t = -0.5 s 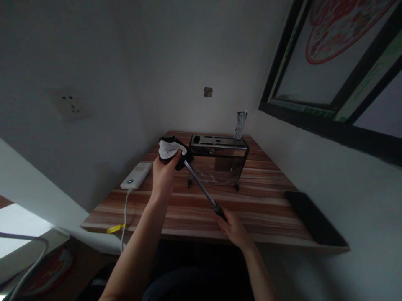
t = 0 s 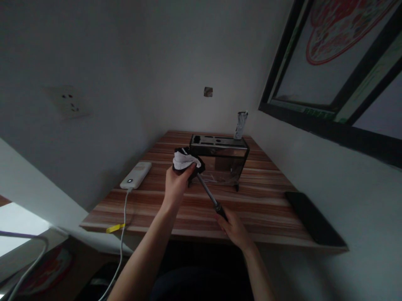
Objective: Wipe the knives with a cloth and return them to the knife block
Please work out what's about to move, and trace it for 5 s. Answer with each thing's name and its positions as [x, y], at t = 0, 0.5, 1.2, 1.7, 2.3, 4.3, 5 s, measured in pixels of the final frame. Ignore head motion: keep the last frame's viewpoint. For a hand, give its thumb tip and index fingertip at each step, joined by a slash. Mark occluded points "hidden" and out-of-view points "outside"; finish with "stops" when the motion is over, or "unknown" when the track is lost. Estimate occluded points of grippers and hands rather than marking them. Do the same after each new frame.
black and white cloth: [187, 162] [200, 178] [209, 195] [207, 196] [195, 185] [208, 188] [209, 195]
left hand: [195, 164]/[192, 160] [208, 181]/[205, 177] [217, 200]/[213, 193] [215, 201]/[211, 195] [202, 187]/[198, 183] [215, 194]/[211, 186] [216, 201]/[211, 191]

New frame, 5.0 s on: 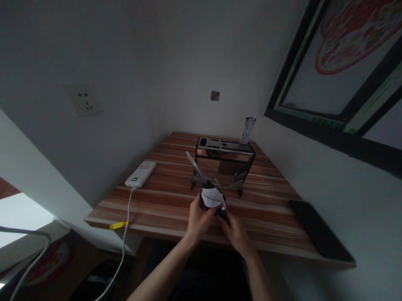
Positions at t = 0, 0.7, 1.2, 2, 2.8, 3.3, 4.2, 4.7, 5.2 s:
black and white cloth: [213, 198] [211, 198] [198, 183] [176, 157] [185, 167] [200, 185] [213, 198] [214, 199] [206, 190]
left hand: [221, 204]/[215, 194] [219, 204]/[214, 195] [206, 186]/[201, 180] [183, 158]/[180, 155] [191, 169]/[188, 165] [208, 189]/[205, 183] [222, 205]/[217, 196] [221, 205]/[217, 196] [214, 195]/[210, 187]

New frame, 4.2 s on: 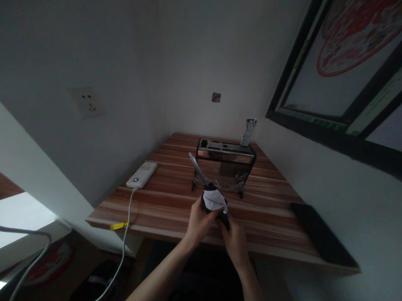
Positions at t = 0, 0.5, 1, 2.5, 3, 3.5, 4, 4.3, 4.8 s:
black and white cloth: [214, 200] [215, 201] [207, 192] [180, 157] [197, 178] [216, 201] [214, 203] [213, 202] [199, 186]
left hand: [222, 207]/[218, 197] [222, 207]/[218, 197] [214, 197]/[211, 189] [187, 159]/[184, 154] [205, 181]/[201, 176] [225, 210]/[221, 198] [223, 209]/[218, 199] [222, 208]/[216, 198] [208, 191]/[203, 184]

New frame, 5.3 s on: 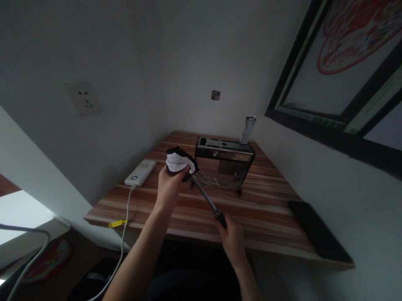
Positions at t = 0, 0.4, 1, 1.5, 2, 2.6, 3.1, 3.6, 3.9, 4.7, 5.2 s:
honing steel with black handle: [203, 191] [202, 190] [205, 191] [210, 190] [211, 189] [208, 189] [204, 191] [202, 191] [203, 191] [207, 191] [210, 191]
black and white cloth: [180, 163] [173, 154] [185, 162] [205, 185] [215, 199] [210, 197] [194, 176] [176, 157] [173, 153] [187, 165] [200, 178]
left hand: [189, 166]/[184, 160] [181, 155]/[177, 151] [191, 166]/[188, 162] [214, 190]/[209, 184] [223, 206]/[218, 195] [219, 202]/[214, 193] [202, 180]/[197, 174] [183, 159]/[179, 155] [180, 153]/[176, 149] [194, 169]/[192, 165] [209, 182]/[205, 177]

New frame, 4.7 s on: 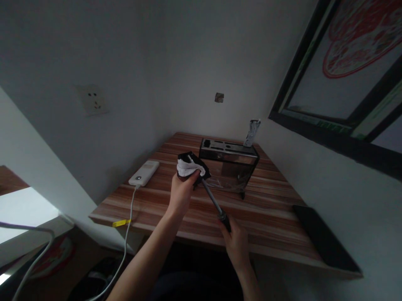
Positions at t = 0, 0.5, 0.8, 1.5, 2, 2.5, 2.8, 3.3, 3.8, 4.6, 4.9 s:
honing steel with black handle: [210, 193] [213, 193] [215, 192] [214, 192] [210, 193] [209, 193] [205, 195] [205, 195] [212, 193] [208, 194] [202, 196]
black and white cloth: [192, 166] [204, 180] [213, 191] [217, 200] [209, 192] [196, 175] [181, 162] [178, 162] [209, 190] [211, 200] [197, 190]
left hand: [198, 170]/[196, 166] [212, 185]/[208, 179] [222, 197]/[217, 190] [226, 210]/[221, 197] [218, 198]/[213, 189] [204, 179]/[199, 172] [188, 164]/[185, 160] [184, 163]/[182, 159] [217, 195]/[213, 188] [219, 205]/[214, 197] [204, 193]/[200, 187]

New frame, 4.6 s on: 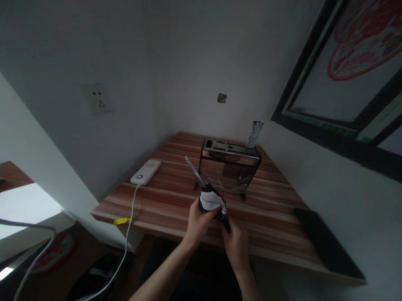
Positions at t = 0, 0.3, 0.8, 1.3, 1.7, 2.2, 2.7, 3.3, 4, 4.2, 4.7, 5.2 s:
honing steel with black handle: [209, 194] [203, 197] [200, 196] [204, 197] [207, 197] [213, 194] [207, 195] [204, 196] [208, 197] stops
black and white cloth: [212, 201] [199, 190] [180, 172] [178, 168] [200, 188] [216, 204] [207, 198] [179, 167] [189, 173] [199, 184] [213, 201] [215, 205]
left hand: [220, 206]/[215, 198] [206, 193]/[201, 187] [187, 173]/[182, 170] [185, 170]/[182, 167] [207, 193]/[204, 187] [225, 212]/[219, 200] [215, 202]/[210, 195] [187, 168]/[182, 164] [195, 176]/[192, 172] [206, 188]/[203, 183] [221, 206]/[216, 198] [224, 213]/[218, 201]

